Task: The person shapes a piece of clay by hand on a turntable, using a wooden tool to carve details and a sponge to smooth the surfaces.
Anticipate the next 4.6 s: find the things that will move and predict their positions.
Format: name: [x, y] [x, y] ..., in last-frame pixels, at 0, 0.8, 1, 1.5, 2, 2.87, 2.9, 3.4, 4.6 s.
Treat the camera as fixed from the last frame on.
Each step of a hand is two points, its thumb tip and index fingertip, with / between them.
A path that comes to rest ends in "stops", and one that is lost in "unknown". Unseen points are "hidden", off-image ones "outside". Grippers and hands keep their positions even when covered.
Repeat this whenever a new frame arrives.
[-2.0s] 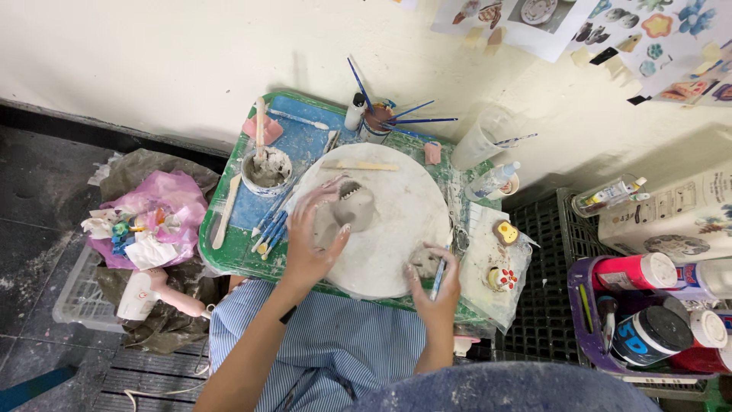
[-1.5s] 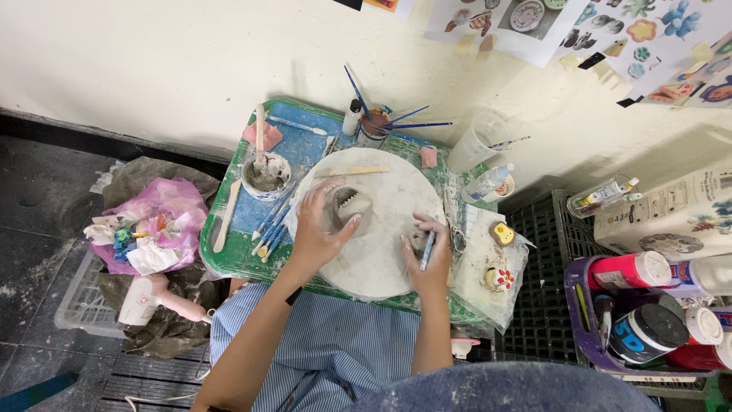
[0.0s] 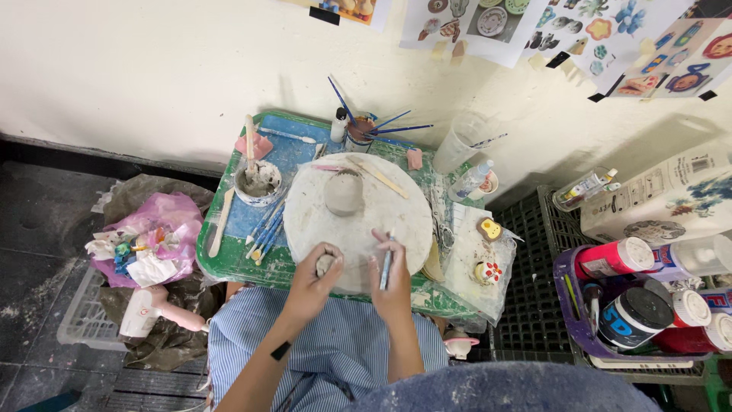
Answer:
small gray clay lump: [325, 264] [312, 206] [317, 240] [323, 260] [330, 266] [328, 269] stops
blue-handled sculpting tool: [385, 265] [359, 275] [418, 274] [399, 222] [384, 224] [356, 224] stops
left hand: [340, 264]/[339, 264] [328, 204]/[319, 201] [335, 241]/[331, 237] [338, 259]/[331, 251] [345, 265]/[336, 259] [344, 266]/[335, 258] stops
right hand: [372, 259]/[379, 250] [337, 269]/[339, 263] [405, 258]/[400, 246] [394, 219]/[391, 218] [383, 221]/[382, 221] [350, 227]/[365, 214] [350, 227]/[364, 214] [356, 226]/[367, 215] [361, 217]/[370, 211]

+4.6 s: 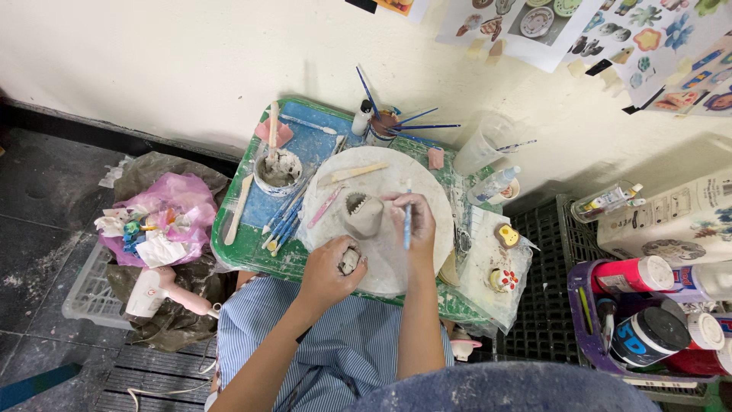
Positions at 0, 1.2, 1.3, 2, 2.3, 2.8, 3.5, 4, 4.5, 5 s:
toothed clay shark sculpture: [363, 214] [363, 214] [363, 214] [363, 214] [363, 214] [363, 214] [363, 214] [359, 199] stops
small gray clay lump: [349, 261] [349, 259] [349, 259] [349, 258] [350, 254] [388, 253] [397, 247] stops
blue-handled sculpting tool: [407, 220] [416, 231] [414, 224] [412, 214] [421, 236] [383, 213] stops
yellow sponge: [450, 269] [450, 269] [450, 269] [450, 269] [451, 265] [453, 259] [410, 212] [399, 220] stops
left hand: [364, 261]/[356, 251] [364, 259]/[355, 249] [364, 259]/[356, 250] [364, 258]/[356, 249] [364, 251]/[355, 237] [400, 261]/[390, 226] [372, 231]/[347, 192] [376, 230]/[356, 180] stops
right hand: [388, 209]/[397, 204] [389, 219]/[409, 218] [383, 220]/[408, 214] [386, 211]/[406, 204] [422, 232]/[418, 213] [446, 271]/[460, 256] [406, 214]/[413, 205] [401, 226]/[396, 208] [391, 227]/[388, 222] [397, 227]/[393, 219]

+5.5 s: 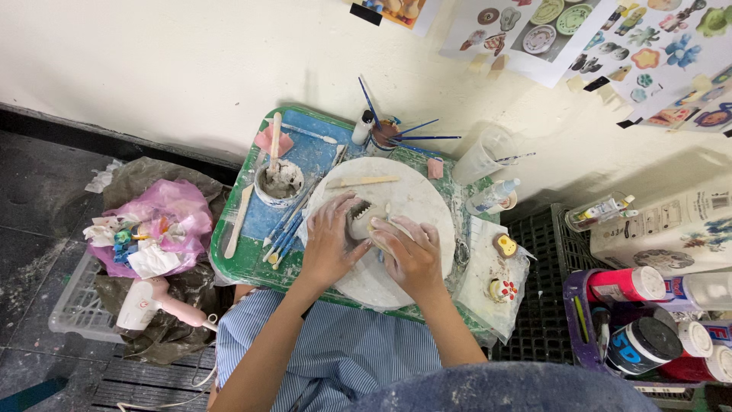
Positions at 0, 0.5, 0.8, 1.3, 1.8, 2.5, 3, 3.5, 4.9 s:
yellow sponge: [383, 233] [379, 230] [516, 156] [503, 131] [505, 143] [402, 240] [383, 246] [380, 254] [400, 241]
right hand: [385, 242]/[375, 234] [392, 246]/[380, 234] [507, 158]/[521, 151] [488, 146]/[501, 138] [498, 151]/[504, 142] [398, 240]/[405, 227] [384, 246]/[381, 239] [374, 255]/[376, 246] [398, 242]/[402, 232]

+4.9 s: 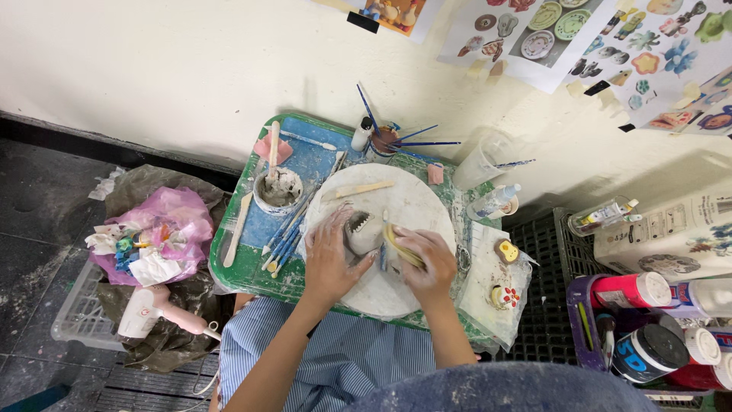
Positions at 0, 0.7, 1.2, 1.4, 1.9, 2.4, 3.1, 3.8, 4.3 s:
toothed clay shark sculpture: [364, 232] [365, 231] [365, 231] [365, 231] [365, 230] [362, 220] [377, 203] stops
yellow sponge: [401, 247] [387, 260] [382, 266] [394, 262] [364, 266] [415, 264] [397, 209] [400, 210] [429, 215]
left hand: [374, 255]/[348, 210] [373, 256]/[348, 209] [374, 253]/[348, 208] [373, 254]/[348, 208] [371, 254]/[346, 209] [366, 256]/[340, 184] [340, 222]/[337, 189] stops
right hand: [400, 248]/[404, 238] [390, 261]/[386, 251] [385, 264]/[382, 256] [394, 262]/[395, 254] [368, 272]/[363, 258] [411, 261]/[412, 251] [400, 212]/[399, 206] [399, 215]/[399, 203] [421, 215]/[424, 203]

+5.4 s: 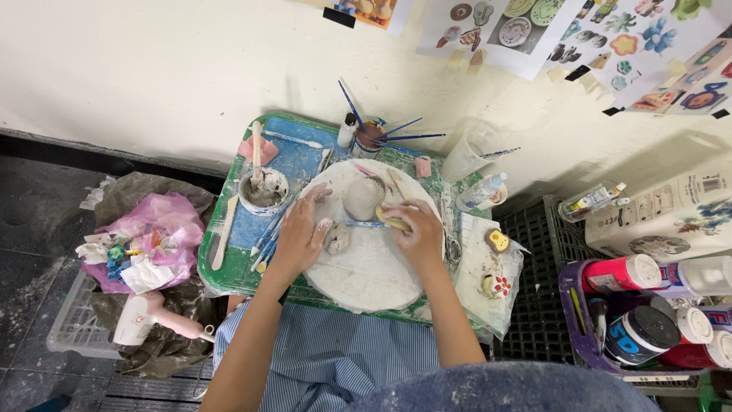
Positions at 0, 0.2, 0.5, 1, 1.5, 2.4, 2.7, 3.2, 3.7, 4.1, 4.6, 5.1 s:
small gray clay lump: [336, 239] [336, 239] [336, 239] [336, 239] [336, 239] [336, 239] [403, 265] [426, 273] [423, 272] [417, 305] [423, 287] [416, 289]
yellow sponge: [393, 220] [398, 220] [396, 212] [370, 216] [352, 230] [429, 236] [364, 199] stops
left hand: [327, 222]/[321, 185] [327, 222]/[321, 185] [326, 221]/[320, 184] [330, 223]/[321, 188] [330, 224]/[318, 190] [385, 295]/[359, 252] [369, 304]/[357, 268] [352, 301]/[349, 274] [343, 300]/[338, 275] [366, 319]/[364, 294] [365, 311]/[363, 286] [367, 313]/[365, 287]
right hand: [394, 224]/[389, 214] [398, 224]/[395, 214] [392, 216]/[389, 204] [383, 221]/[381, 212] [376, 231]/[371, 219] [431, 225]/[444, 215] [390, 260]/[409, 237] [440, 261]/[428, 259] [423, 277]/[443, 254] [448, 292]/[427, 286] [410, 274]/[419, 245] [406, 275]/[416, 248]

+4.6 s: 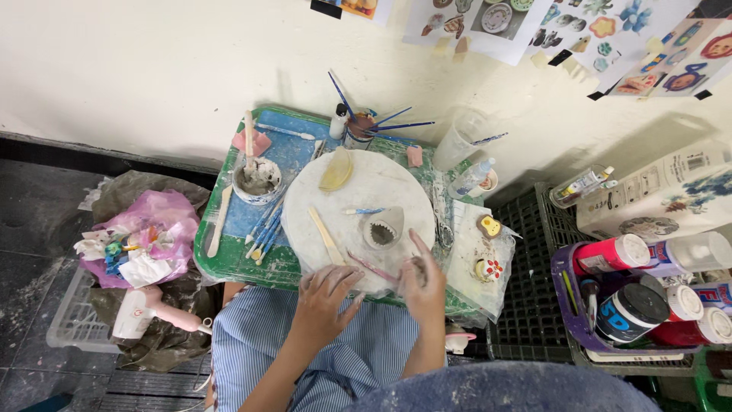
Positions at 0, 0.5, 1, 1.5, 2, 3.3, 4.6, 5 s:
small gray clay lump: [416, 272] [410, 275] [424, 276] [444, 270] [417, 284] [418, 295] [404, 290] [405, 289]
yellow sponge: [336, 171] [336, 171] [336, 171] [336, 171] [336, 171] [317, 195] hidden [343, 170]
flat wooden modeling tool: [327, 237] [327, 237] [327, 237] [327, 237] [327, 237] [353, 179] [338, 173] [318, 206]
pink sculpting tool: [373, 269] [373, 269] [376, 273] [314, 221] [336, 234] hidden hidden hidden
left hand: [361, 299]/[359, 274] [363, 301]/[361, 275] [360, 282]/[374, 265] [310, 232]/[311, 216] [368, 275]/[363, 253] [363, 219]/[352, 200] [342, 200]/[333, 196] [302, 237]/[305, 229]
right hand: [405, 261]/[413, 233] [401, 262]/[410, 236] [426, 267]/[425, 261] [439, 261]/[452, 255] [427, 277]/[416, 271] [445, 280]/[421, 285] [419, 269]/[401, 279] [421, 282]/[402, 272]

